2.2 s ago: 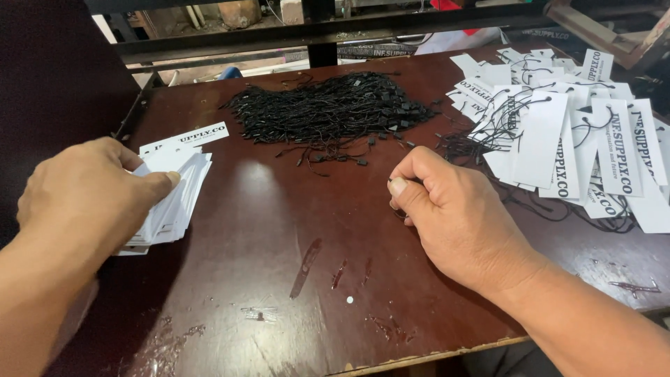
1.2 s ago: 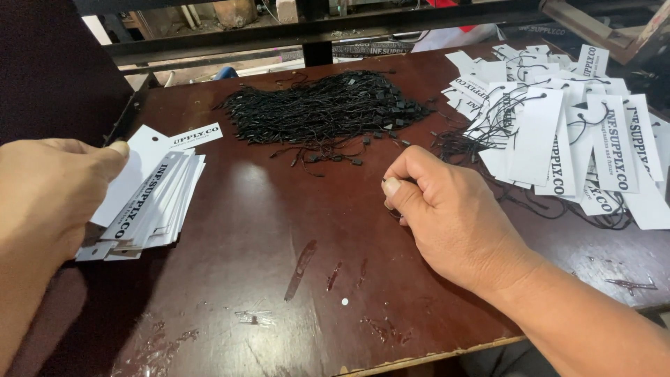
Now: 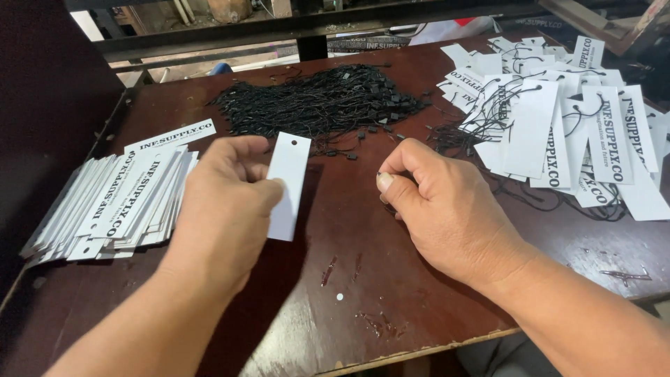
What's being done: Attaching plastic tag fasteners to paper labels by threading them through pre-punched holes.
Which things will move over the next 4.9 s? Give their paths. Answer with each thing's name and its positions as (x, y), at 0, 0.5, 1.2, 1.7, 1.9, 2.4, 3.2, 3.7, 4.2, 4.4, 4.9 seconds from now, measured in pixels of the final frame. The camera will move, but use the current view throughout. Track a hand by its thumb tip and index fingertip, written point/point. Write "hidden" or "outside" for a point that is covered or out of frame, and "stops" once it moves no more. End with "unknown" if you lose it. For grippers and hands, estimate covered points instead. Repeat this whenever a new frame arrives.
white printed paper label: (287, 186) (373, 202) (366, 198) (369, 196) (371, 189) (361, 207) (392, 211) (385, 189) (412, 161) (408, 158) (423, 148)
black string tag fastener: (388, 208) (388, 167) (393, 163) (392, 188) (394, 188) hidden hidden (372, 146) (361, 133) (346, 131) (400, 130)
left hand: (278, 188)/(270, 146) (353, 215)/(382, 176) (371, 185)/(395, 163) (371, 195)/(401, 158) (368, 197)/(400, 163) (372, 162)/(395, 171) (379, 147)/(372, 166) (346, 140)/(353, 161) (308, 130)/(307, 139) (281, 132)/(284, 140) (305, 133)/(295, 142)
right hand: (387, 181)/(392, 197) (393, 171)/(392, 186) (393, 169)/(401, 184) (396, 162)/(398, 187) (401, 160)/(401, 184) (393, 166)/(396, 186) (400, 159)/(393, 184) (396, 174)/(387, 135) (407, 175)/(407, 142) (417, 171)/(412, 132) (434, 143)/(447, 120)

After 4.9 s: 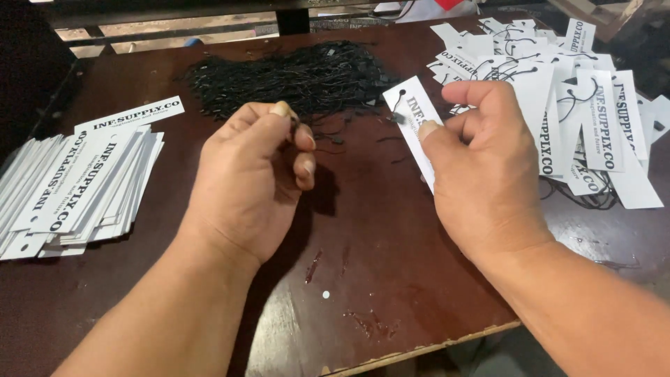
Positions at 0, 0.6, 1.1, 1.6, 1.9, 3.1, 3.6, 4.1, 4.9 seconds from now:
white printed paper label: (421, 131) (449, 104) (544, 63) (507, 92) stops
black string tag fastener: (396, 110) (432, 75) (538, 32) hidden hidden (515, 76) stops
left hand: (287, 112)/(277, 121) (358, 154)/(346, 174) (351, 156)/(357, 154) (273, 111)/(271, 109) (260, 108)/(254, 106) (317, 157)/(324, 159) (317, 155)/(323, 157) (364, 134)/(386, 128) (361, 116)/(375, 93)
right hand: (430, 126)/(444, 101) (443, 134)/(459, 82) (524, 95)/(546, 50) (508, 100)/(532, 52) (415, 125)/(399, 108) (342, 166)/(340, 142) (353, 130)/(366, 148) (379, 127)/(380, 117) (371, 133)/(374, 142)

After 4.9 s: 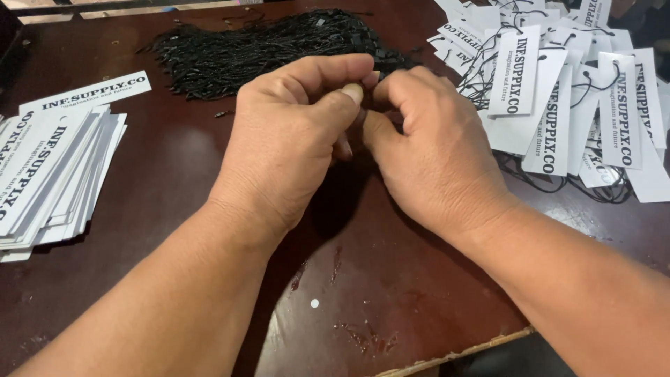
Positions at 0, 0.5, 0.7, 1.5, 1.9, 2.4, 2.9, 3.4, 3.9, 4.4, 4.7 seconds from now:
black string tag fastener: (363, 105) (363, 104) (361, 109) (383, 125) (369, 124) (370, 177) (372, 174) (385, 146) (383, 143) (375, 151) (377, 153)
left hand: (357, 93)/(374, 66) (343, 75)/(354, 41) (297, 47)/(296, 25) (261, 17)/(253, 36) (355, 67)/(333, 123) (374, 78)/(310, 139) (365, 81)/(332, 141) (364, 87)/(345, 135) (360, 73)/(363, 106) (335, 105)/(336, 123) (332, 108)/(334, 127)
right hand: (368, 113)/(372, 125) (384, 126)/(390, 142) (394, 130)/(392, 150) (413, 116)/(408, 138) (351, 123)/(365, 111) (368, 112)/(377, 123) (374, 111)/(380, 129) (397, 96)/(398, 112) (396, 99)/(400, 112) (386, 108)/(384, 121) (382, 98)/(385, 114)

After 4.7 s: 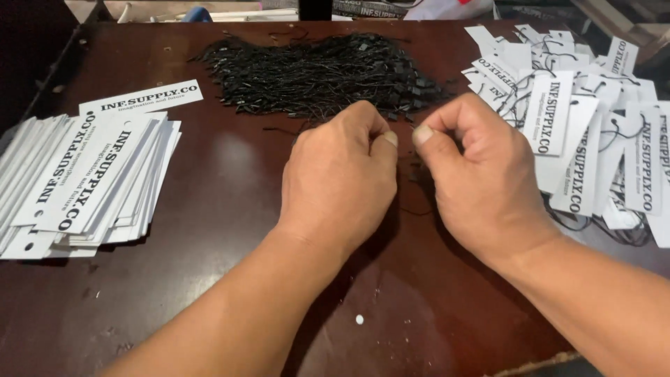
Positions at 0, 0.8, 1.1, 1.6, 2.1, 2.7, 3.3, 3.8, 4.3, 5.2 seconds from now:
white printed paper label: (92, 178) (92, 178) (92, 178) (92, 178) (92, 178) (92, 178) (115, 137) (82, 150) (100, 135) (295, 138)
black string tag fastener: (416, 183) (421, 182) (422, 179) (418, 180) (413, 188) (418, 195) (403, 202) (404, 195) (402, 190) (409, 193)
left hand: (380, 139)/(379, 156) (383, 144)/(376, 155) (386, 145)/(382, 152) (381, 156)/(378, 160) (379, 156)/(377, 157) (380, 153)/(380, 159) (118, 136)/(74, 147) (77, 102)/(70, 131) (70, 100)/(71, 104) (274, 139)/(283, 100)
right hand: (426, 134)/(428, 148) (438, 127)/(439, 142) (441, 133)/(443, 146) (434, 143)/(435, 163) (422, 151)/(425, 165) (424, 160)/(428, 173) (425, 161)/(424, 176) (426, 151)/(425, 166) (425, 151)/(425, 166) (433, 149)/(432, 165)

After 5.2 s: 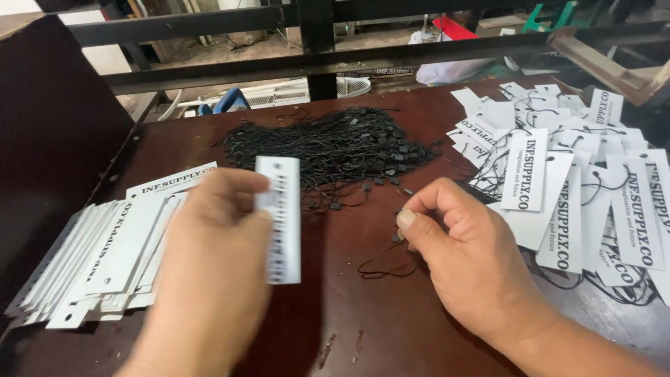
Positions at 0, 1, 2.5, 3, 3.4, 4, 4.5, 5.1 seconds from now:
white printed paper label: (278, 220) (379, 242) (384, 275) (394, 276) (398, 266) (412, 223) (435, 195) (564, 166)
black string tag fastener: (387, 260) (405, 272) (408, 279) (397, 242) (390, 217) (393, 214) (430, 185) (558, 138)
left hand: (262, 222)/(270, 188) (375, 243)/(396, 211) (391, 220)/(395, 231) (386, 208)/(382, 229) (374, 205)/(374, 224) (356, 195)/(348, 208) (371, 218)/(358, 235) (406, 239)/(399, 250)
right hand: (406, 219)/(408, 233) (410, 217)/(413, 229) (399, 222)/(402, 237) (410, 217)/(401, 239) (406, 231)/(396, 229) (425, 206)/(428, 192) (437, 201)/(441, 190) (568, 185)/(576, 152)

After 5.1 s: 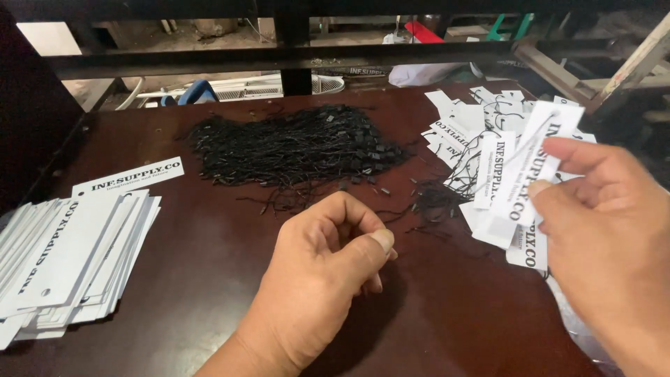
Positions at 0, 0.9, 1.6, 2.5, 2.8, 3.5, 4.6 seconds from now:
white printed paper label: (535, 164) (550, 172) stops
black string tag fastener: (529, 138) (538, 150) stops
left hand: (387, 237)/(379, 248) (404, 269)/(393, 283) (391, 244)/(385, 259) (347, 213)/(346, 230) (348, 216)/(348, 232) (350, 219)/(348, 238) (334, 202)/(336, 189)
right hand: (537, 183)/(544, 152) (426, 236)/(411, 223) (419, 232)/(409, 223) (373, 196)/(372, 173) (380, 191)/(380, 187) (392, 173)/(395, 190) (429, 209)/(422, 198)

